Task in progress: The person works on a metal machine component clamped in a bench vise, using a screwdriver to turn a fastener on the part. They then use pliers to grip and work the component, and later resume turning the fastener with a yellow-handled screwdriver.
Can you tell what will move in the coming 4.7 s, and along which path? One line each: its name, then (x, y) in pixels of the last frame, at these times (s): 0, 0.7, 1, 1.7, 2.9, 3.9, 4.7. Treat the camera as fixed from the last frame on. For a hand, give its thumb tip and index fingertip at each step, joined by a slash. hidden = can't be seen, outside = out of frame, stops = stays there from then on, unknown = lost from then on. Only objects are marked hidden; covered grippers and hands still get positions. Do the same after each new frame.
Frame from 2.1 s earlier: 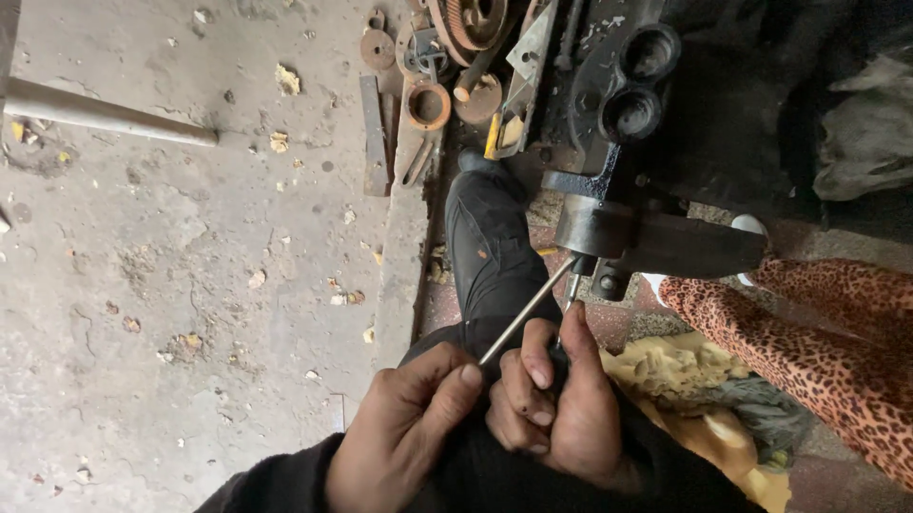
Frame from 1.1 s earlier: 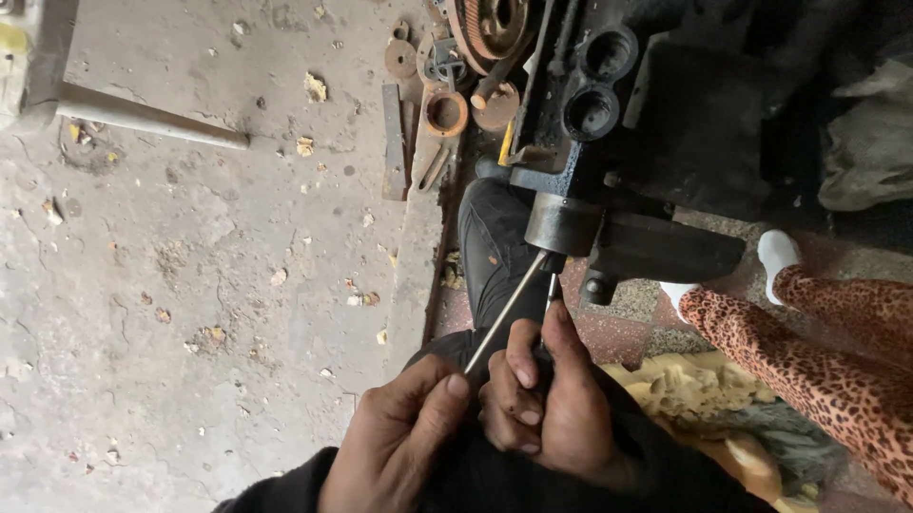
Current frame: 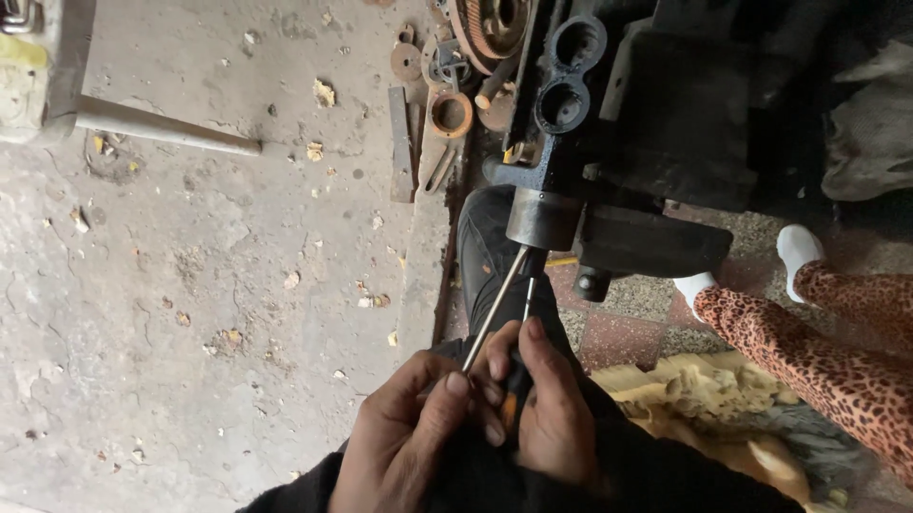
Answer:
yellow-handled screwdriver: (469, 363) (466, 367) (466, 367) (459, 367) (452, 351) (474, 342) (448, 342)
black and orange screwdriver: (519, 362) (519, 366) (518, 366) (521, 355) (535, 339) (530, 348) (534, 352)
left hand: (457, 383)/(482, 398) (452, 391)/(474, 403) (451, 391)/(472, 406) (439, 386)/(446, 383) (439, 371)/(441, 373) (456, 361)/(473, 386) (432, 361)/(437, 384)
right hand: (543, 323)/(502, 368) (540, 321)/(503, 367) (540, 318)/(504, 367) (541, 316)/(503, 372) (562, 304)/(519, 361) (557, 305)/(519, 366) (563, 309)/(522, 367)

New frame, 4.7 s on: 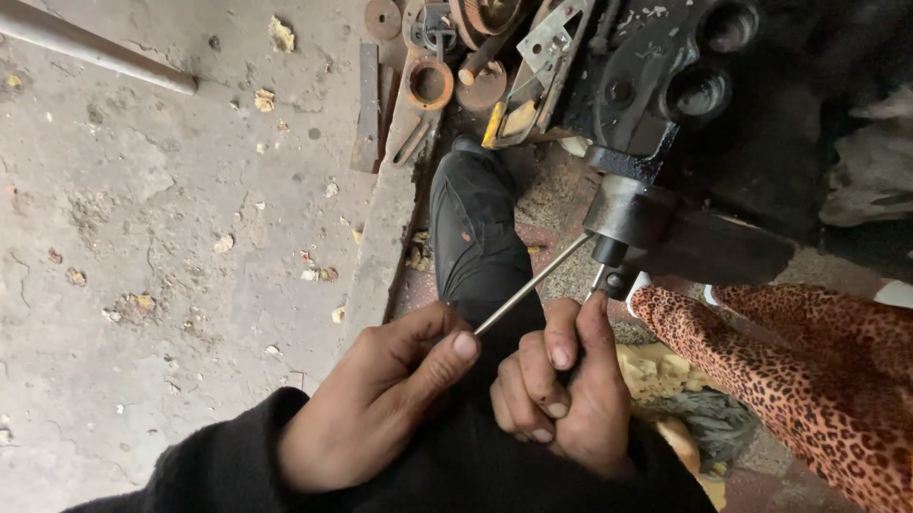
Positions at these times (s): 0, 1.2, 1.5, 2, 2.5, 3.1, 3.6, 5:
yellow-handled screwdriver: (484, 326) (513, 353) (510, 355) (511, 334) (485, 334) (446, 240) outside outside
black and orange screwdriver: (576, 342) (574, 336) (577, 337) (581, 330) (574, 341) (577, 339) (539, 347) (557, 345)
left hand: (470, 345)/(464, 370) (493, 377)/(499, 405) (491, 381)/(491, 407) (482, 358)/(482, 386) (457, 347)/(447, 372) (384, 300)/(404, 261) outside outside
right hand: (607, 300)/(566, 358) (605, 296)/(565, 349) (603, 295)/(567, 354) (601, 292)/(566, 347) (596, 304)/(561, 360) (620, 311)/(563, 352) (583, 323)/(519, 356) (620, 314)/(538, 351)

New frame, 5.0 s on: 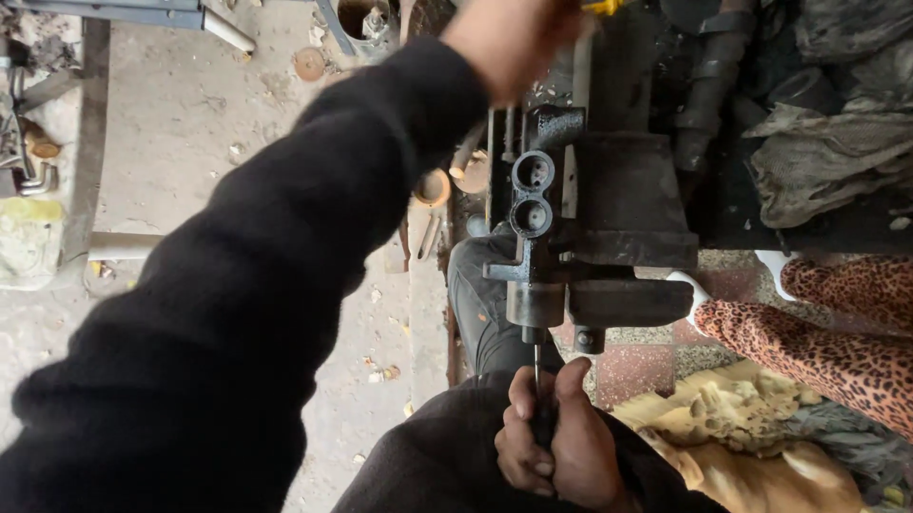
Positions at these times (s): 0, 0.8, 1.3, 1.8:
yellow-handled screwdriver: (606, 6) outside stops
left hand: (561, 40)/(574, 11) (504, 350)/(505, 344) (516, 319)/(500, 319) (509, 317)/(500, 317)
right hand: (586, 360)/(526, 413) (583, 353)/(522, 406) (579, 346)/(530, 400) (562, 347)/(535, 409)

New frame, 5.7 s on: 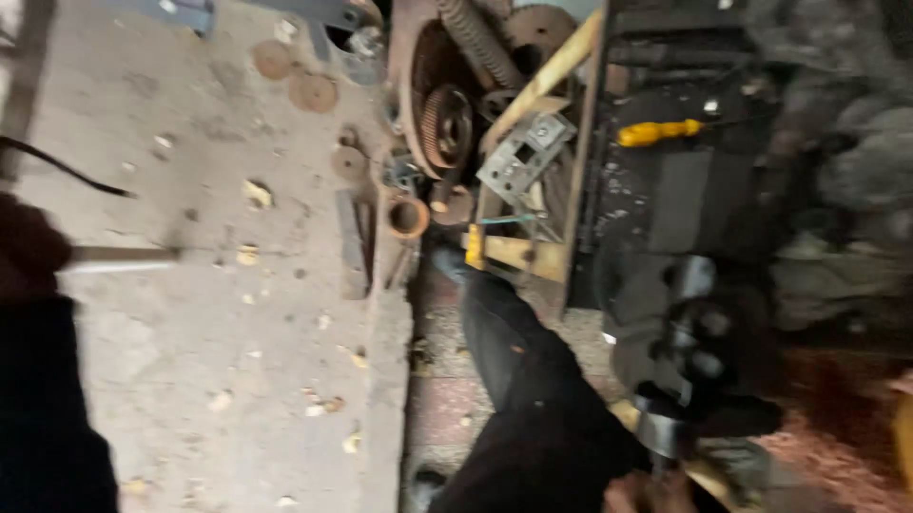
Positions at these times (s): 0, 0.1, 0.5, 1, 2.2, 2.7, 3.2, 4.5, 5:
metal circlip pliers: hidden (168, 238) (425, 494) outside (572, 498) outside outside outside outside

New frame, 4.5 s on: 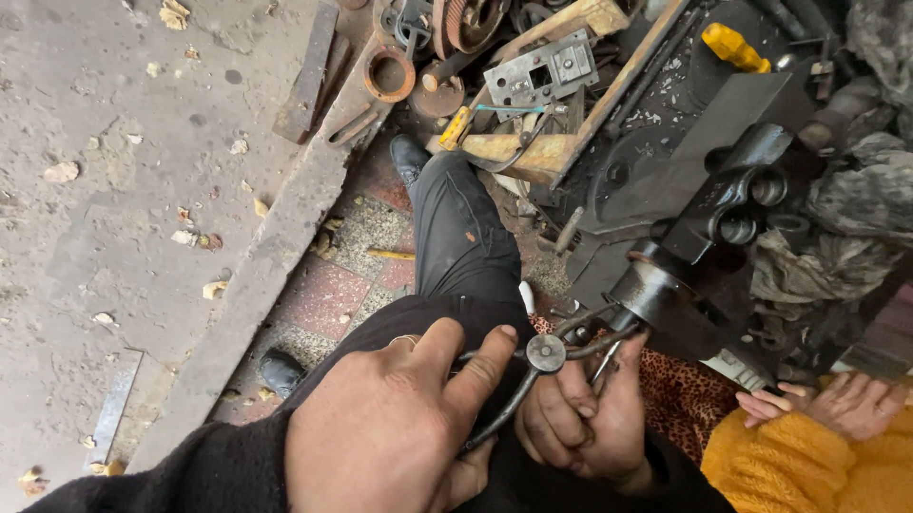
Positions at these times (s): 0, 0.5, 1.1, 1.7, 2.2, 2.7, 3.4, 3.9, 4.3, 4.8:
black and orange screwdriver: (592, 388) (590, 388) (586, 386) (575, 373) (588, 374) (595, 368) (598, 358) stops
metal circlip pliers: (545, 353) (548, 363) (549, 376) (550, 368) (551, 353) (554, 343) (555, 333) stops
left hand: (475, 467)/(503, 333) (477, 438)/(500, 338) (510, 423)/(497, 355) (513, 463)/(504, 366) (514, 462)/(506, 356) (532, 415)/(518, 360) (550, 380)/(511, 370) (571, 375)/(534, 361) (566, 380)/(532, 368) (571, 376)/(534, 373)
right hand: (650, 329)/(594, 410) (648, 329)/(590, 410) (639, 334)/(585, 407) (645, 324)/(574, 388) (655, 322)/(589, 392) (657, 316)/(596, 389) (657, 309)/(597, 377) (662, 308)/(603, 378) (651, 313)/(603, 379) (636, 316)/(595, 375)

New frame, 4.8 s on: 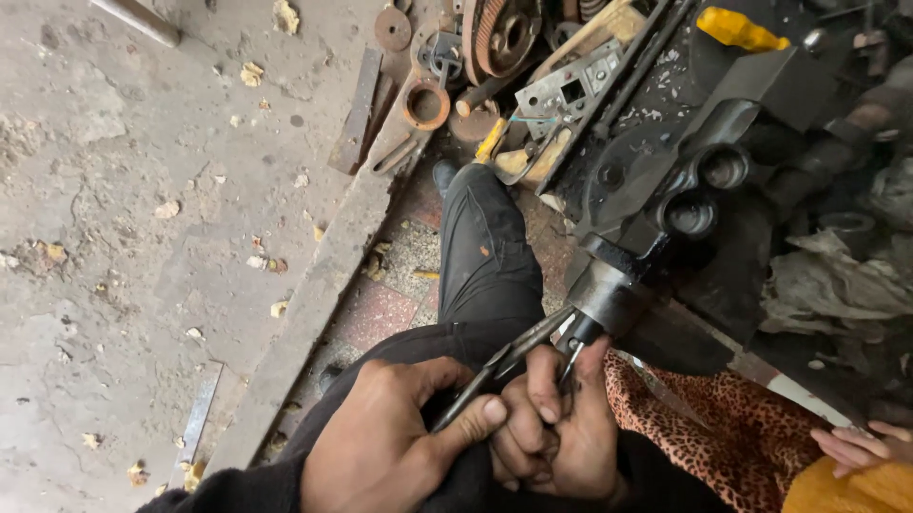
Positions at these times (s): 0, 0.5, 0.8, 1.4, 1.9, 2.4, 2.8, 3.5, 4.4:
left hand: (504, 406)/(482, 400) (505, 406)/(483, 396) (503, 402)/(483, 393) (496, 406)/(477, 390) (492, 398)/(472, 383) (487, 396)/(468, 393) (479, 402)/(469, 396) (456, 440)/(456, 401) (472, 435)/(462, 356)
right hand: (607, 343)/(551, 406) (611, 340)/(554, 407) (606, 340)/(553, 407) (604, 340)/(552, 407) (606, 336)/(556, 413) (603, 334)/(557, 419) (608, 332)/(559, 421) (606, 339)/(556, 425) (601, 343)/(554, 435)

